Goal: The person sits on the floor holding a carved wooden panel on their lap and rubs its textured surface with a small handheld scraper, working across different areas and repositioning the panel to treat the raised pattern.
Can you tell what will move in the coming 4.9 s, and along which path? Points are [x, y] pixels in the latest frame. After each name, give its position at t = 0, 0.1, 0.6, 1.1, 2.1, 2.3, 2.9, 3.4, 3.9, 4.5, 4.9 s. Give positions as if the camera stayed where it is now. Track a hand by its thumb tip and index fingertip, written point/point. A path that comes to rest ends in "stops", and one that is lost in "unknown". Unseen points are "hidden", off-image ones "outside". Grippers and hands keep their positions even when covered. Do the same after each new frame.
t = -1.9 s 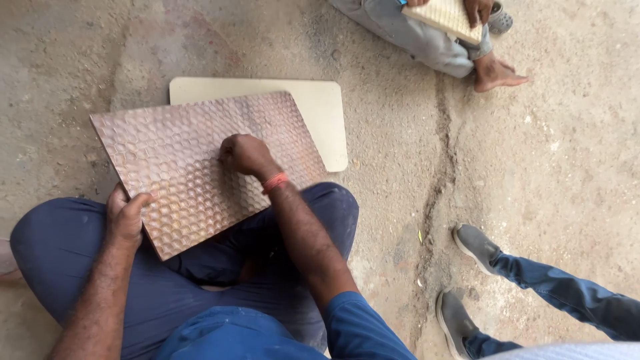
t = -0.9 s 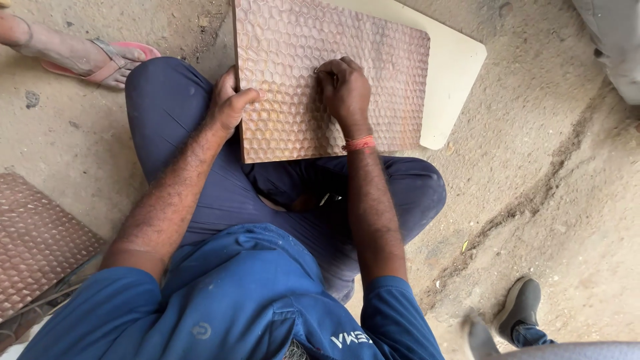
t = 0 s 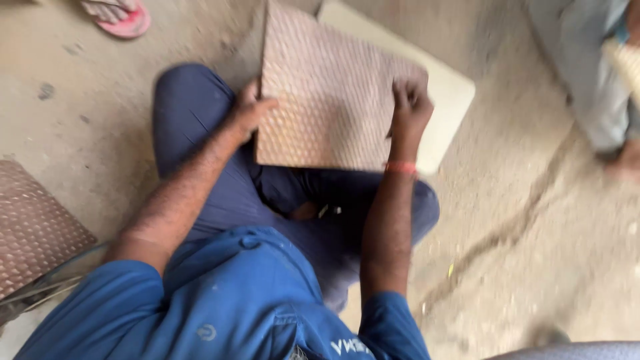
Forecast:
carved brown wooden panel: [338, 98] [337, 102] [340, 117] [351, 128] [342, 95] [350, 87] [346, 97] [343, 96] [335, 101] [336, 109] [334, 109]
small handheld scraper: [404, 90] [396, 96] [370, 103] [361, 127] [346, 135] [350, 147] [357, 147] [365, 147] [404, 144] [378, 116] [380, 114]
left hand: [277, 100]/[279, 78] [284, 103]/[283, 82] [295, 101]/[297, 87] [306, 106]/[306, 96] [295, 80]/[302, 64] [300, 74]/[304, 57] [297, 86]/[301, 71] [294, 93]/[294, 74] [290, 99]/[288, 84] [285, 107]/[287, 91] [279, 103]/[282, 85]
right hand: [391, 85]/[393, 90] [385, 90]/[389, 90] [363, 98]/[366, 97] [351, 126]/[357, 124] [338, 135]/[345, 132] [340, 146]/[345, 141] [352, 148]/[358, 144] [358, 148]/[363, 143] [401, 144]/[399, 142] [375, 117]/[381, 116] [375, 116]/[381, 117]

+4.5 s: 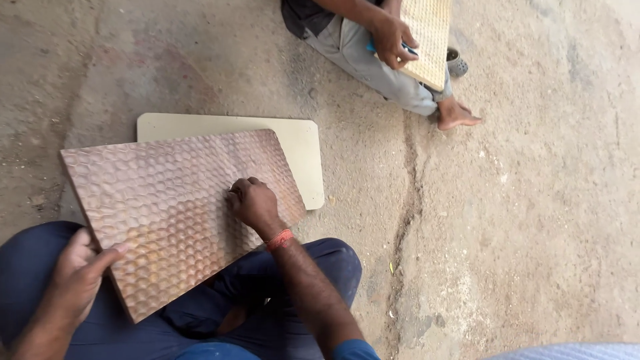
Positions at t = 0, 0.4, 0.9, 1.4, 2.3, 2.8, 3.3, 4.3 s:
carved brown wooden panel: [186, 212] [185, 212] [186, 213] [190, 215] [201, 227] [275, 266] [295, 248] [298, 242]
small handheld scraper: [232, 192] [233, 190] [234, 191] [235, 194] [270, 188] [331, 256] [344, 270] [332, 274]
left hand: [124, 247]/[120, 228] [115, 247]/[112, 225] [115, 248]/[109, 227] [116, 252]/[113, 227] [127, 282]/[107, 233] [136, 300]/[153, 234] [206, 256]/[223, 215] [247, 262]/[246, 223]
right hand: [230, 195]/[235, 190] [228, 195]/[236, 191] [230, 199]/[237, 192] [230, 201]/[239, 194] [266, 192]/[266, 186] [325, 263]/[329, 252] [337, 264]/[341, 259] [324, 271]/[334, 263]

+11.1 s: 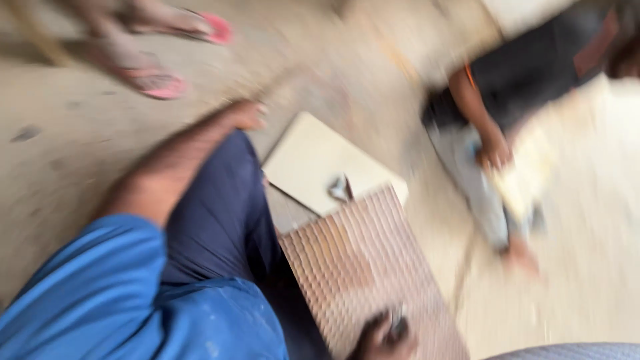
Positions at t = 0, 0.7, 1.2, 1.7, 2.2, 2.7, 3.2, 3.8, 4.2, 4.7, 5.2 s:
carved brown wooden panel: [368, 290] [368, 290] [365, 227] [365, 219] [358, 224] [382, 220] [385, 218] [375, 214] stops
small handheld scraper: [396, 323] [373, 293] [375, 280] [375, 283] [374, 283] [367, 280] [359, 267] [364, 245] [363, 245] [355, 247] [360, 241]
left hand: [263, 126]/[265, 112] [241, 95]/[240, 79] [288, 213]/[302, 192] [314, 204]/[321, 204] [321, 199]/[325, 206] [316, 199]/[329, 191] [323, 199]/[344, 189] [320, 201]/[340, 185] [318, 207]/[340, 187] [315, 203]/[337, 184] [316, 198]/[338, 181]
right hand: [387, 311]/[401, 318] [366, 289]/[381, 290] [367, 276]/[383, 276] [368, 277]/[385, 277] [368, 279]/[385, 276] [364, 284]/[371, 274] [356, 268]/[361, 261] [362, 246]/[366, 242] [362, 246]/[365, 242] [358, 249]/[358, 244] [360, 243]/[362, 238]

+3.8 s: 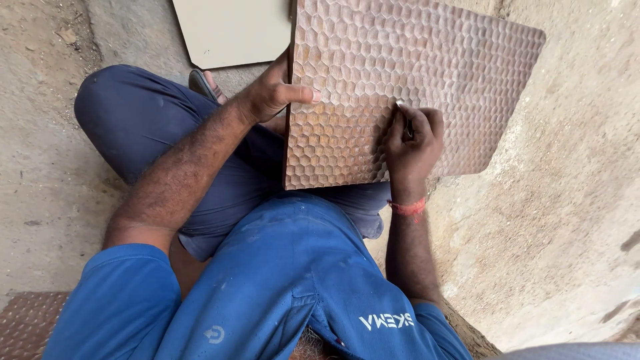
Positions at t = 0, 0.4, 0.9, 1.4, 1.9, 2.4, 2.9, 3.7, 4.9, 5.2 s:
carved brown wooden panel: [405, 92] [403, 92] [404, 89] [404, 86] [402, 84] [405, 92] [403, 93] [398, 97] [392, 99] [391, 103]
small handheld scraper: [403, 112] [401, 115] [392, 123] [396, 113] [397, 113] [393, 120] [395, 122] [396, 123] [385, 120] [383, 122]
left hand: [311, 100]/[323, 35] [313, 107]/[324, 39] [307, 99]/[317, 42] [302, 97]/[315, 32] stops
right hand: [401, 114]/[404, 108] [401, 115]/[403, 109] [397, 122]/[394, 118] [397, 115]/[397, 109] [400, 116]/[397, 112] [396, 122]/[393, 117] [399, 121]/[396, 116] [399, 125]/[398, 121] [387, 124]/[385, 117] [386, 126]/[384, 119]

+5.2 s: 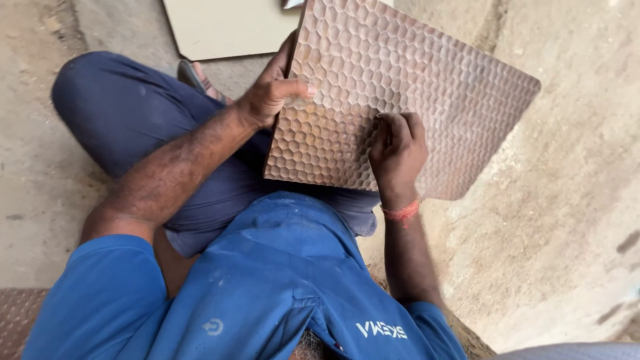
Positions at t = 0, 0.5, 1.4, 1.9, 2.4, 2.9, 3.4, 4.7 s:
carved brown wooden panel: [394, 102] [388, 103] [383, 104] [380, 104] [376, 105] [373, 104] [370, 104] [366, 108]
small handheld scraper: [382, 120] [384, 124] [373, 118] [367, 117] [367, 127] [366, 128] [369, 123] [363, 124]
right hand: [384, 124]/[383, 117] [383, 123]/[383, 120] [377, 122]/[376, 116] [370, 122]/[370, 117] [368, 126]/[367, 123] stops

